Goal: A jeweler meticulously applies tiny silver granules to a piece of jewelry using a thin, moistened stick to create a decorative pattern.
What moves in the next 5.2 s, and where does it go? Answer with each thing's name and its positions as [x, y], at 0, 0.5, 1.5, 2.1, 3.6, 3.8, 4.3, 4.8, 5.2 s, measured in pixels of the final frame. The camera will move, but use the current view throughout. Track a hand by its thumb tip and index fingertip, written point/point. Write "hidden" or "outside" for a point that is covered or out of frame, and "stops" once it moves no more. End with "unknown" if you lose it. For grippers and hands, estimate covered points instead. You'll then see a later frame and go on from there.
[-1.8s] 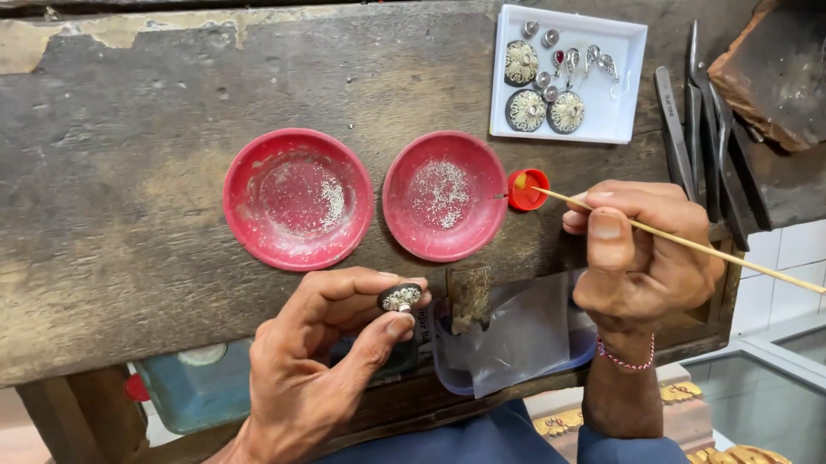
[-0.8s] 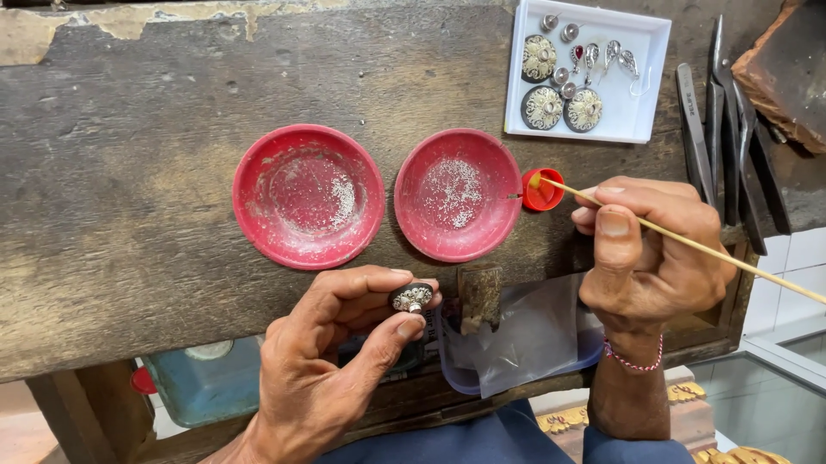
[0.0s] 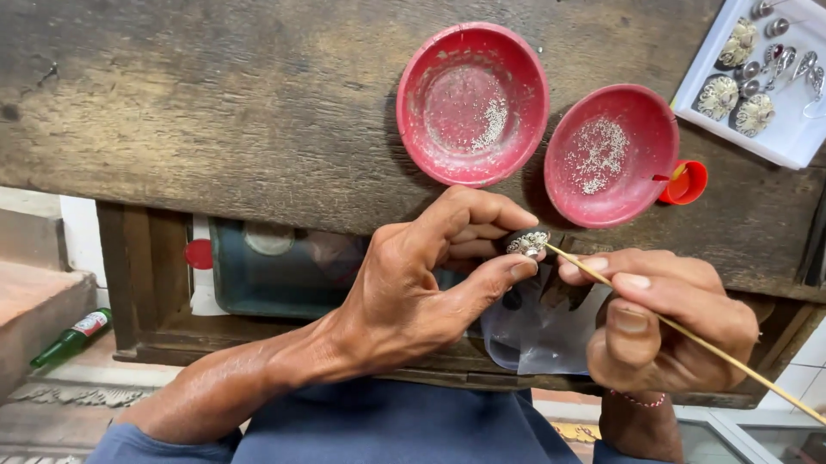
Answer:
thin wooden stick: [687, 333] [683, 336] [682, 336] [736, 285] [715, 266] [715, 265] [719, 264] [702, 292] [682, 301]
right hand: [635, 297]/[637, 286] [624, 299]/[624, 285] [618, 291]/[602, 277] [692, 250]/[684, 246] [671, 230]/[669, 232] [671, 230]/[669, 232] [679, 231]/[676, 230] [705, 282]/[694, 276] [641, 280]/[628, 264]

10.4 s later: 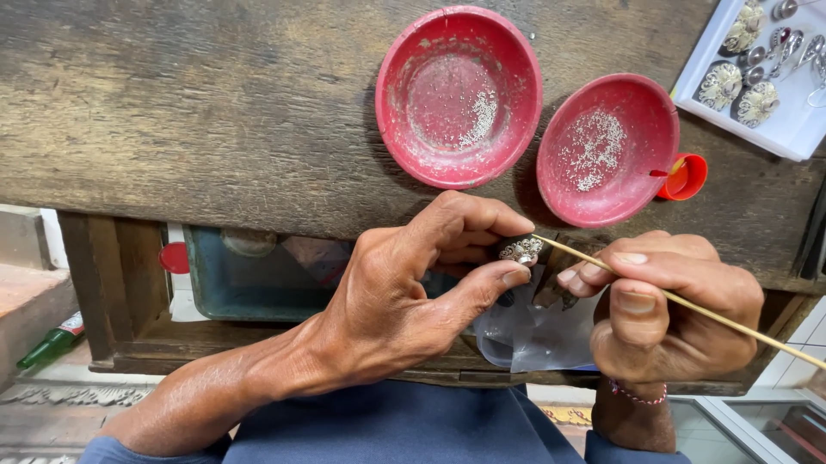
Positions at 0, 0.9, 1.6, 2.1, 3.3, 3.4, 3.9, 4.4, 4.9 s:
thin wooden stick: [679, 300] [676, 302] [677, 295] [678, 288] outside outside [818, 270] [779, 260] [685, 334]
left hand: [522, 275]/[522, 226] [521, 276]/[521, 229] [519, 287]/[524, 238] [520, 289]/[525, 243] [518, 280]/[519, 227] [518, 279]/[521, 228] [518, 278]/[519, 225] stops
right hand: [634, 275]/[621, 256] [632, 276]/[616, 258] [625, 270]/[628, 257] [633, 263]/[619, 254] [779, 215]/[764, 212] [771, 215]/[766, 215] [765, 208]/[757, 204] [780, 234]/[779, 227] [635, 294]/[617, 275]

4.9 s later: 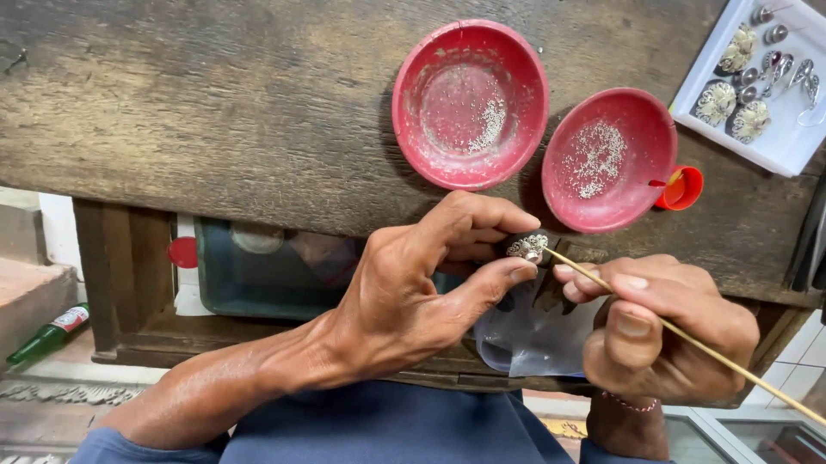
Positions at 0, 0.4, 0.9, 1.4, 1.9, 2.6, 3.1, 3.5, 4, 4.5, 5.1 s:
thin wooden stick: [685, 336] [686, 338] [684, 341] [684, 356] [732, 287] [713, 282] [710, 281] [713, 284] [721, 277] [717, 279] [738, 268]
right hand: [637, 297]/[620, 279] [631, 301]/[620, 282] [621, 296]/[610, 282] [615, 301]/[607, 286] [691, 247]/[689, 239] [662, 242]/[661, 238] [656, 241]/[653, 236] [655, 241]/[653, 233] [672, 237]/[668, 231] [663, 239]/[665, 232] [698, 230]/[697, 227]

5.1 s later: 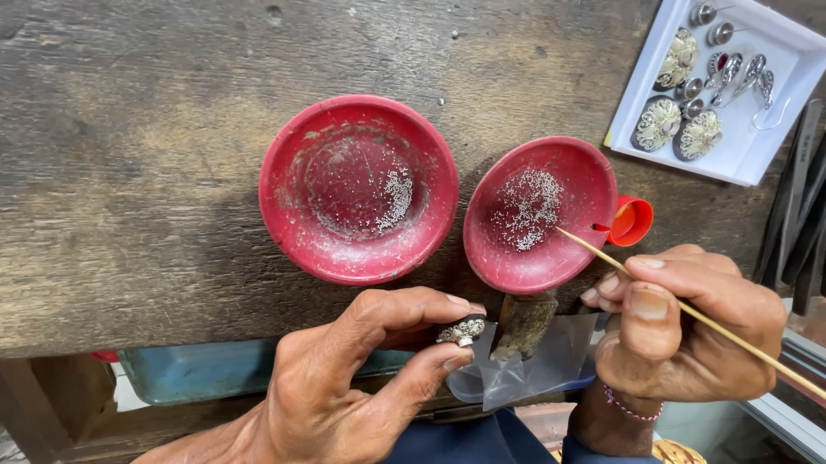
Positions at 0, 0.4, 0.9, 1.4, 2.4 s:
thin wooden stick: [692, 312] [690, 311] [690, 309] [690, 311] [698, 296]
right hand: [646, 271]/[647, 261] [647, 271]/[647, 261] [644, 270]/[641, 261] [645, 270]/[645, 260] [656, 251]/[654, 241]

